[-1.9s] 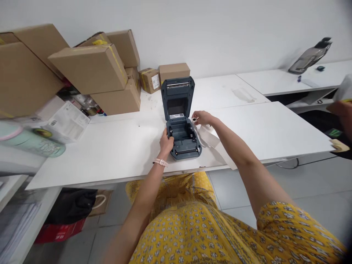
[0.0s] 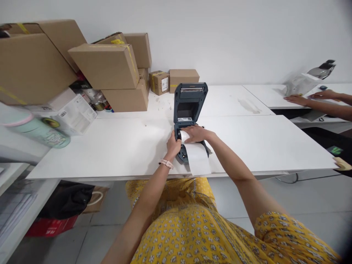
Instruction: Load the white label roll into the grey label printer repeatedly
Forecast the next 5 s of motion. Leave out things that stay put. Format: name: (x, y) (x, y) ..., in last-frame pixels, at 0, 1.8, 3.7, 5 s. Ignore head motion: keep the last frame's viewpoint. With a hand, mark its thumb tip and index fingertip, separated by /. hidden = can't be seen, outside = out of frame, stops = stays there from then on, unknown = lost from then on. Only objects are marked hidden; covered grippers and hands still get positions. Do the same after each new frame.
right hand: (185, 142)/(180, 130) (190, 177)/(187, 157) (195, 78)/(193, 89) (162, 146)/(158, 131)

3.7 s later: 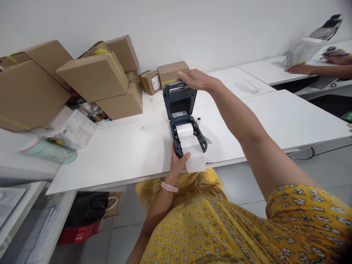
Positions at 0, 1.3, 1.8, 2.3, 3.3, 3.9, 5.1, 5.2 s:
grey label printer: (184, 125) (187, 126) (188, 124) (187, 133) stops
left hand: (191, 152)/(177, 139) (206, 155)/(213, 137) (206, 154)/(218, 137) (181, 146)/(171, 137) (189, 158)/(175, 144) (189, 160)/(176, 146) (196, 161)/(195, 164) (195, 161)/(195, 164)
right hand: (176, 71)/(179, 83) (159, 145)/(153, 131) unknown

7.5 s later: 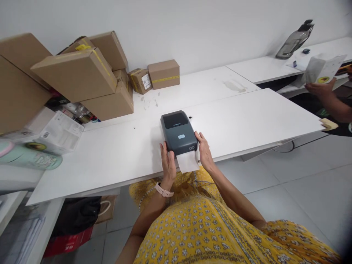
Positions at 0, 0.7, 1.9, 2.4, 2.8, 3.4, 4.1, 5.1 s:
grey label printer: (179, 132) (177, 126) (175, 125) (177, 127) (176, 127) (176, 127) (177, 127) (176, 124)
wide white label roll: hidden (176, 130) (177, 131) (208, 117) (201, 123) stops
small white paper roll: (190, 118) (190, 118) (190, 118) (190, 118) (190, 118) (189, 116) (222, 106) (177, 136)
left hand: (170, 150)/(164, 141) (160, 126)/(153, 118) (169, 136)/(163, 124) stops
right hand: (201, 143)/(194, 132) (193, 106)/(188, 89) (177, 137)/(167, 127) (207, 123)/(202, 104) (202, 119)/(199, 104) (189, 120)/(189, 116) (214, 100)/(207, 103) (175, 135)/(170, 136)

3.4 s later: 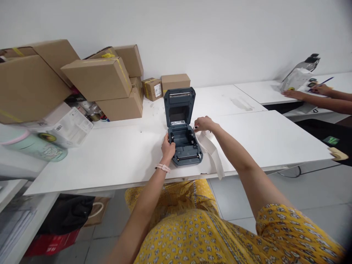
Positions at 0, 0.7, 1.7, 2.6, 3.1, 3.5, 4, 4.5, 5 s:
small white paper roll: (196, 128) (233, 124) (182, 145) (184, 148) (184, 146) (183, 144) (183, 144) (184, 144) hidden
left hand: (174, 144)/(169, 132) (174, 144)/(170, 132) (174, 144)/(169, 132) (176, 143)/(172, 133) (178, 142)/(173, 135) (183, 148)/(173, 138) (183, 149)/(173, 138) (192, 162)/(185, 146) (207, 195)/(211, 187)
right hand: (195, 131)/(196, 127) (226, 117)/(218, 119) (181, 144)/(175, 144) (181, 152)/(179, 148) (180, 155)/(176, 137) (179, 155)/(174, 137) (192, 112)/(187, 107) (197, 98)/(186, 96) (187, 140)/(181, 134)

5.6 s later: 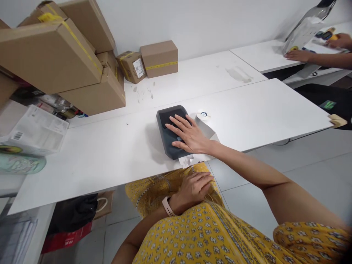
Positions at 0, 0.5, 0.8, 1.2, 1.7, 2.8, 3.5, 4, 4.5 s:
grey label printer: (175, 132) (176, 132) (176, 134) (179, 136) (178, 134) (178, 138) (175, 126) (174, 122) (173, 122)
left hand: (209, 185)/(216, 179) (210, 184)/(213, 180) (187, 159)/(194, 161) (194, 155)/(199, 164) (178, 171)/(177, 172) (159, 134)/(152, 119) (164, 140)/(162, 133) (168, 135)/(159, 123) (163, 136)/(156, 122)
right hand: (171, 145)/(165, 126) (180, 138)/(175, 122) (185, 136)/(178, 124) (186, 137)/(177, 127) (180, 137)/(183, 118) (196, 111)/(194, 95) (182, 101)/(175, 93) (176, 130)/(170, 128) (179, 134)/(166, 129)

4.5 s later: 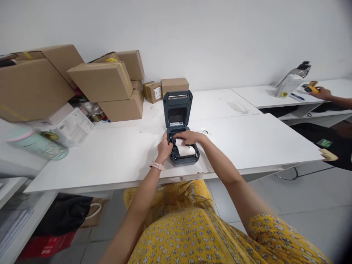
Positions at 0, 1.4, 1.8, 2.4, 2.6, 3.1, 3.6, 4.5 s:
wide white label roll: (205, 134) (205, 135) (199, 123) (180, 139) stops
small white paper roll: (179, 142) (194, 133) stops
left hand: (170, 144)/(166, 131) (170, 143)/(169, 133) (170, 143)/(168, 133) (169, 143)/(168, 133) (169, 143)/(168, 134) (169, 143)/(169, 135) (169, 142)/(169, 135) (180, 158)/(168, 147)
right hand: (184, 144)/(173, 138) (205, 142)/(201, 132) (198, 134)/(195, 127) (178, 145)/(174, 135) (177, 147)/(173, 139) (177, 162)/(175, 150) (176, 165)/(176, 152) (183, 81)/(177, 86)

